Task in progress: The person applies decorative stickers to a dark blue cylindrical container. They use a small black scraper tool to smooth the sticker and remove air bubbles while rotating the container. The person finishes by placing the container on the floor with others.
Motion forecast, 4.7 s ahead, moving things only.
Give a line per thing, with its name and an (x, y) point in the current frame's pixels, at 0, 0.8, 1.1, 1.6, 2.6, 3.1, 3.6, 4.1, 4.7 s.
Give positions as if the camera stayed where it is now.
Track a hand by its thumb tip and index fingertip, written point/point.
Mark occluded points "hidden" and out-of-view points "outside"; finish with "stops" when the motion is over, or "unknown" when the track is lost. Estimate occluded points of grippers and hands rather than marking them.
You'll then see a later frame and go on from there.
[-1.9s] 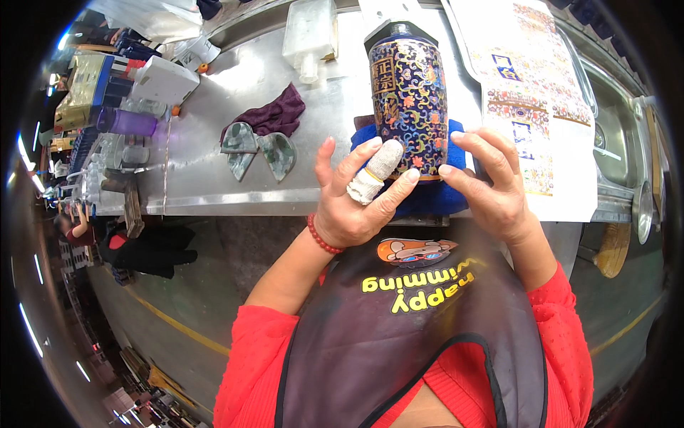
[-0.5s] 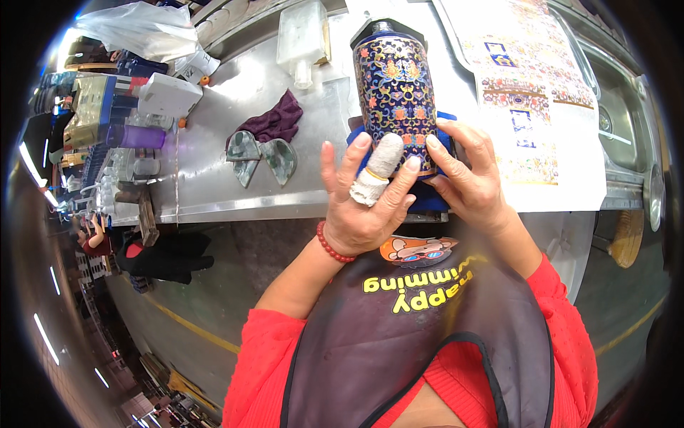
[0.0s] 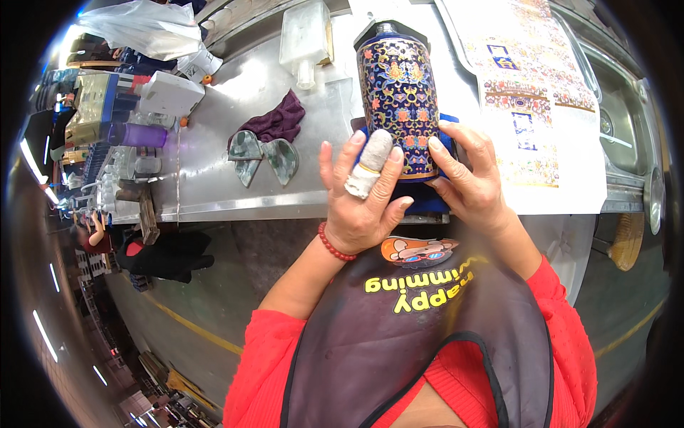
left hand: (411, 199)/(401, 152) (431, 218)/(423, 180) (412, 219)/(396, 179) (422, 209)/(419, 166) (419, 173)/(402, 105) (426, 125)/(399, 58) (424, 115)/(390, 51) (414, 116)/(364, 47) (443, 121)/(376, 39)

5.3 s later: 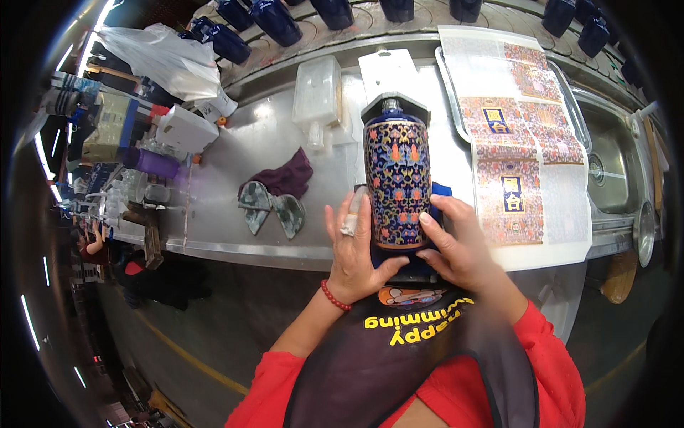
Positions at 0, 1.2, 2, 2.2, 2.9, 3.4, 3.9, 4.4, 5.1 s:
small black scraper: hidden (409, 144) (419, 146) (443, 233) (442, 167) (382, 231) (393, 197) hidden hidden
left hand: (408, 256)/(366, 191) (415, 244)/(373, 183) (415, 245)/(371, 184) (411, 244)/(372, 188) (424, 272)/(429, 245) (397, 253)/(369, 212) (411, 245)/(374, 194) (417, 234)/(374, 153) (430, 213)/(380, 129)
right hand: (435, 241)/(428, 215) (424, 190)/(416, 185) (417, 193)/(407, 186) (435, 244)/(431, 233) (442, 182)/(443, 167) (385, 196)/(383, 185) (412, 210)/(402, 203) (451, 179)/(423, 147) (442, 177)/(415, 141)

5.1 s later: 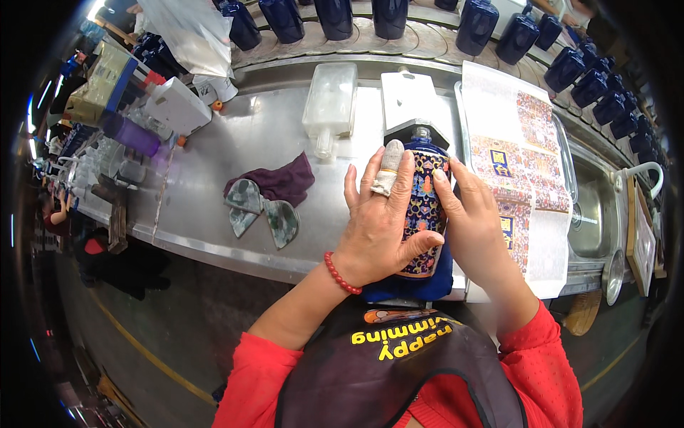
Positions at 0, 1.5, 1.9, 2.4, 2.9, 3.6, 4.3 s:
small black scraper: hidden hidden hidden hidden (423, 231) (421, 202) (462, 216)
left hand: (446, 246)/(408, 154) (434, 271)/(393, 179) (432, 266)/(399, 169) (444, 284)/(432, 191) (404, 287)/(391, 262) (413, 271)/(385, 213) (420, 294)/(412, 228)
right hand: (451, 210)/(437, 173) (452, 226)/(439, 185) (452, 226)/(439, 184) (453, 224)/(440, 188) (418, 217)/(417, 204) (417, 234)/(413, 227) (459, 214)/(459, 206)

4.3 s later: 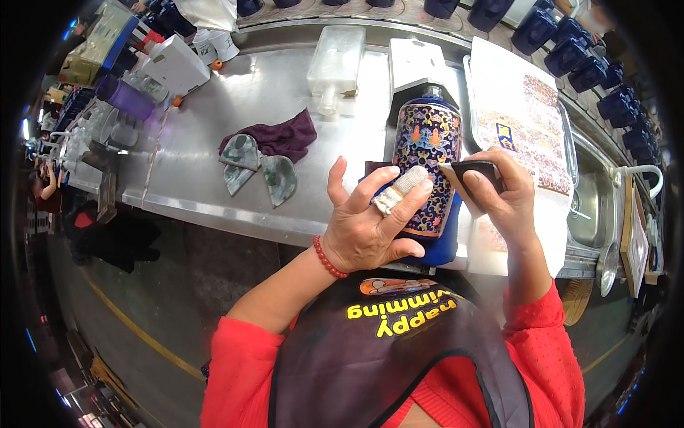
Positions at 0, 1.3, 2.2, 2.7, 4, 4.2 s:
small black scraper: (470, 180) (441, 153) (444, 133) (423, 230) (434, 187) (412, 277)
left hand: (427, 256)/(420, 186) (414, 234)/(408, 197) (412, 235)/(402, 182) (413, 234)/(394, 180) (411, 235)/(386, 173) (410, 235)/(384, 174)
right hand: (467, 177)/(467, 170) (456, 149)/(457, 142) (453, 164)/(456, 153) (436, 199)/(439, 191) (437, 234)/(436, 222) (431, 263)/(435, 258)

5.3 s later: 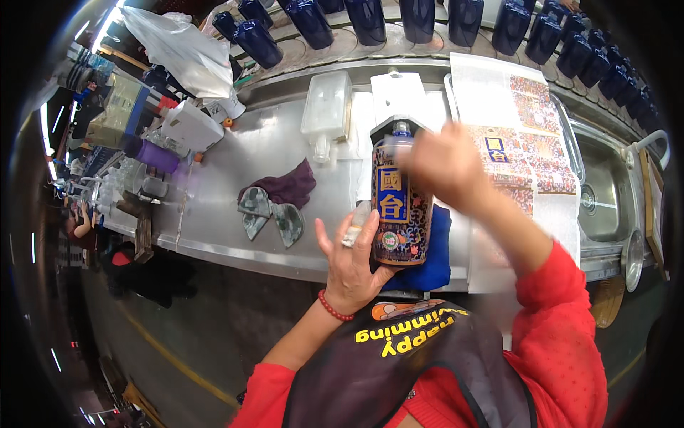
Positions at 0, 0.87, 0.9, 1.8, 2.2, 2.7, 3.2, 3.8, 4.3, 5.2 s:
small black scraper: (400, 151) (411, 134) (411, 134) (404, 134) (410, 212) hidden hidden hidden (447, 256) (437, 263)
left hand: (402, 263)/(374, 216) (406, 265)/(374, 214) (406, 265)/(374, 214) (405, 264)/(373, 213) (404, 261)/(370, 207) (407, 263)/(373, 207) (404, 265)/(367, 208) (404, 265)/(364, 204) (387, 268)/(402, 260) (385, 271)/(397, 267)
right hand: (407, 186)/(400, 182) (404, 132)/(411, 125) (404, 132)/(411, 125) (410, 153)/(418, 145) (418, 246)/(414, 239) (423, 285)/(428, 278) (431, 254)/(426, 246) (431, 288)/(426, 282) (444, 264)/(448, 249) (446, 272)/(443, 263)

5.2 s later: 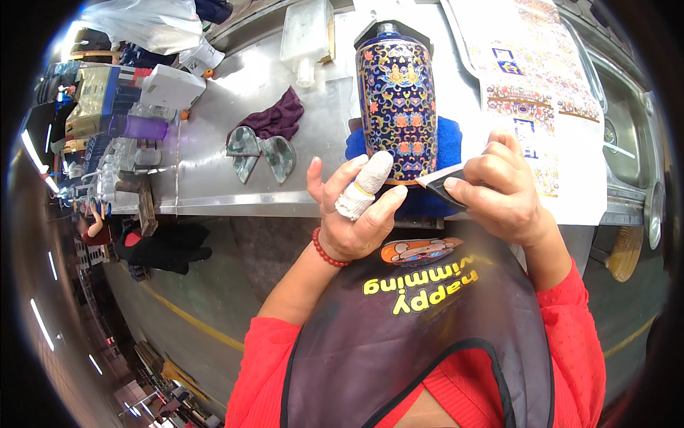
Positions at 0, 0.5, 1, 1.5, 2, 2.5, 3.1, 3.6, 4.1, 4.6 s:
small black scraper: (449, 184) (460, 181) (463, 184) (454, 174) (464, 173) (461, 174) (431, 163) (469, 161) (461, 163) (458, 175)
left hand: (389, 197)/(402, 192) (394, 194)/(414, 181) (395, 197)/(413, 186) (404, 191)/(377, 143) (404, 204)/(389, 155) (399, 204)/(401, 181) (400, 219)/(403, 192) (408, 216)/(407, 177) (394, 206)/(386, 157) (400, 212)/(411, 191)
right hand: (461, 196)/(457, 184) (465, 191)/(470, 176) (462, 194)/(470, 178) (453, 194)/(453, 174) (456, 181)/(465, 171) (456, 179)/(463, 171) (437, 178)/(441, 166) (461, 169)/(470, 156) (452, 172)/(459, 157) (451, 183)/(457, 164)

